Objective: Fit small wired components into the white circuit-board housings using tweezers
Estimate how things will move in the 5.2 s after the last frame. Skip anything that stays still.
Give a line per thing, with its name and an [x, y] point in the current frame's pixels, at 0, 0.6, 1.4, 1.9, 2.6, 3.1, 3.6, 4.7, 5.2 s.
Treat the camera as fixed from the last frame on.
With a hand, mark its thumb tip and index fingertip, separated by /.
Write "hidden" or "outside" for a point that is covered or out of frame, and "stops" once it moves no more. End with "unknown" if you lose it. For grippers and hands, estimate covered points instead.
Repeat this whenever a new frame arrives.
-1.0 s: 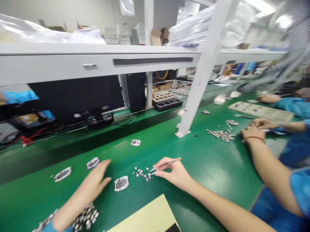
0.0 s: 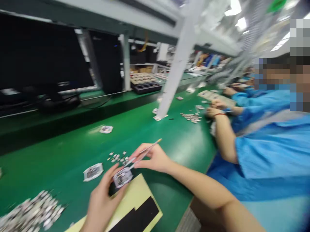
metal tweezers with yellow end: [142, 153] [143, 168] [145, 172] [144, 171] [150, 179] [149, 179] [148, 179] stops
white circuit-board housing with purple rim: [123, 177] [117, 182] [115, 182] [116, 182] [114, 187] [114, 187] [114, 186] [114, 187] [113, 189]
left hand: [122, 186]/[116, 166] [125, 190]/[121, 171] [122, 192]/[116, 197] [123, 195]/[120, 197] [126, 198]/[118, 193] [125, 198]/[118, 193] [125, 197]/[118, 193] [125, 202]/[118, 193] [125, 202]/[118, 193]
right hand: [131, 171]/[131, 160] [130, 183]/[126, 180] [129, 186]/[126, 181] [129, 187]/[127, 183] [136, 193]/[128, 192] [134, 192]/[127, 192] [135, 191]/[126, 193] [134, 192]/[126, 195] [132, 192]/[128, 196]

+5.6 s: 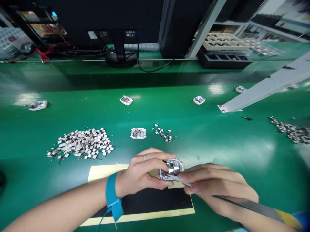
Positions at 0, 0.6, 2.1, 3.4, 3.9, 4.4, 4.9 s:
metal tweezers with yellow end: [233, 200] [234, 202] [232, 205] [224, 183] [225, 176] [191, 169] [204, 206]
white circuit-board housing with purple rim: [170, 169] [171, 171] [171, 171] hidden [72, 103] stops
white circuit-board housing: [126, 101] [126, 101] [126, 101] [126, 101] [137, 140] [156, 161] [157, 164]
left hand: [175, 188]/[168, 172] [174, 188]/[168, 172] [175, 191]/[169, 174] [103, 106]/[104, 94] [144, 149]/[142, 125] [161, 169]/[162, 151] [162, 173]/[161, 164]
right hand: [197, 189]/[193, 194] [197, 190]/[194, 196] [194, 189]/[194, 195] [190, 168]/[191, 169] [186, 168]/[191, 168] [168, 171]/[170, 165] [176, 189]/[172, 186]

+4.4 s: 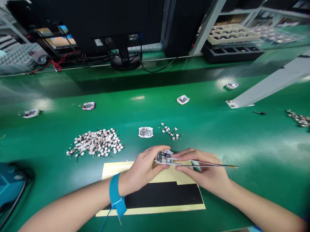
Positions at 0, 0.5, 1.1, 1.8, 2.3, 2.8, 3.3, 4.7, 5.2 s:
metal tweezers with yellow end: [200, 165] [214, 199] [218, 180] [216, 175] [216, 184] [214, 182] [212, 179] [206, 178] [181, 184]
white circuit-board housing: [164, 158] [166, 159] [169, 160] [169, 161] [168, 162] [167, 162] [166, 162] [166, 165] [119, 95]
left hand: [169, 166]/[170, 148] [170, 169]/[170, 161] [171, 175]/[163, 174] [169, 176]/[169, 175] [173, 181]/[166, 170] [173, 178]/[165, 169] [173, 179]/[166, 166] [172, 178]/[166, 169] [124, 103]/[118, 104]
right hand: [177, 168]/[178, 161] [186, 184]/[181, 181] [183, 173]/[183, 170] [181, 174]/[185, 172] [187, 179]/[185, 179] [186, 179]/[183, 179] [184, 178]/[184, 178] [182, 178]/[186, 178] [164, 201]/[163, 198]

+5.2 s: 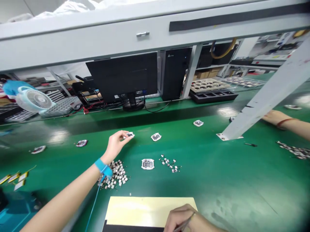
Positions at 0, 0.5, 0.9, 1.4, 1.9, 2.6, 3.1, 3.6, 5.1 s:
metal tweezers with yellow end: [184, 224] [176, 212] [176, 218] [197, 190] [197, 217] [199, 190] [201, 194] [203, 203] [204, 206]
white circuit-board housing: [129, 135] [101, 142] stops
white circuit-board housing: [156, 137] [156, 137] [151, 141] [166, 186] [166, 184] [166, 184] [167, 185] [166, 187] [166, 190]
left hand: [131, 138]/[127, 139] [155, 140]/[152, 132] [154, 144]/[151, 134] [171, 195]/[167, 173] [169, 194]/[168, 190] [169, 197]/[165, 197] [170, 200]/[167, 200] [174, 208]/[166, 197] [174, 211]/[166, 195]
right hand: outside outside/[169, 226] outside/[168, 228] [178, 190]/[178, 185] [181, 207]/[175, 202] [179, 197]/[180, 190] [178, 198]/[179, 193] [182, 205]/[180, 201] [185, 209]/[180, 204]

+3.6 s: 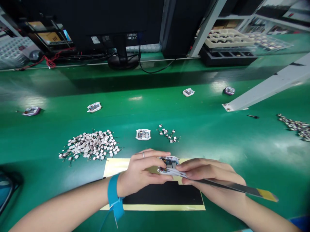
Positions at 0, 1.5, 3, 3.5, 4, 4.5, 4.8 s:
metal tweezers with yellow end: [218, 184] [220, 188] [219, 183] [219, 186] [230, 186] [227, 207] [226, 207]
white circuit-board housing: [169, 165] [169, 167] [169, 166] [168, 164] [131, 114] [117, 106] [109, 102]
left hand: [175, 182]/[166, 171] [174, 184]/[166, 169] [172, 181]/[166, 170] [171, 177]/[167, 170] [133, 121]/[128, 120] [137, 102]/[130, 92] [169, 98]/[165, 92]
right hand: [186, 180]/[188, 181] [189, 185]/[189, 185] [184, 181]/[188, 181] [182, 179]/[186, 180] [193, 181]/[202, 182] outside/[231, 220] [222, 220]/[220, 210]

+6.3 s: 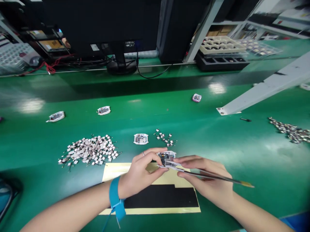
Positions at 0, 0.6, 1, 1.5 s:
metal tweezers with yellow end: [209, 175] [206, 168] [211, 175] [211, 181]
white circuit-board housing: [167, 159] [167, 161] [167, 162] [166, 165]
left hand: [167, 168]/[161, 167] [166, 171]/[162, 172] [167, 174]/[167, 174] [170, 179]/[164, 170]
right hand: [179, 174]/[182, 170] [179, 175]/[182, 168] [180, 176]/[185, 173] [183, 177]/[185, 177]

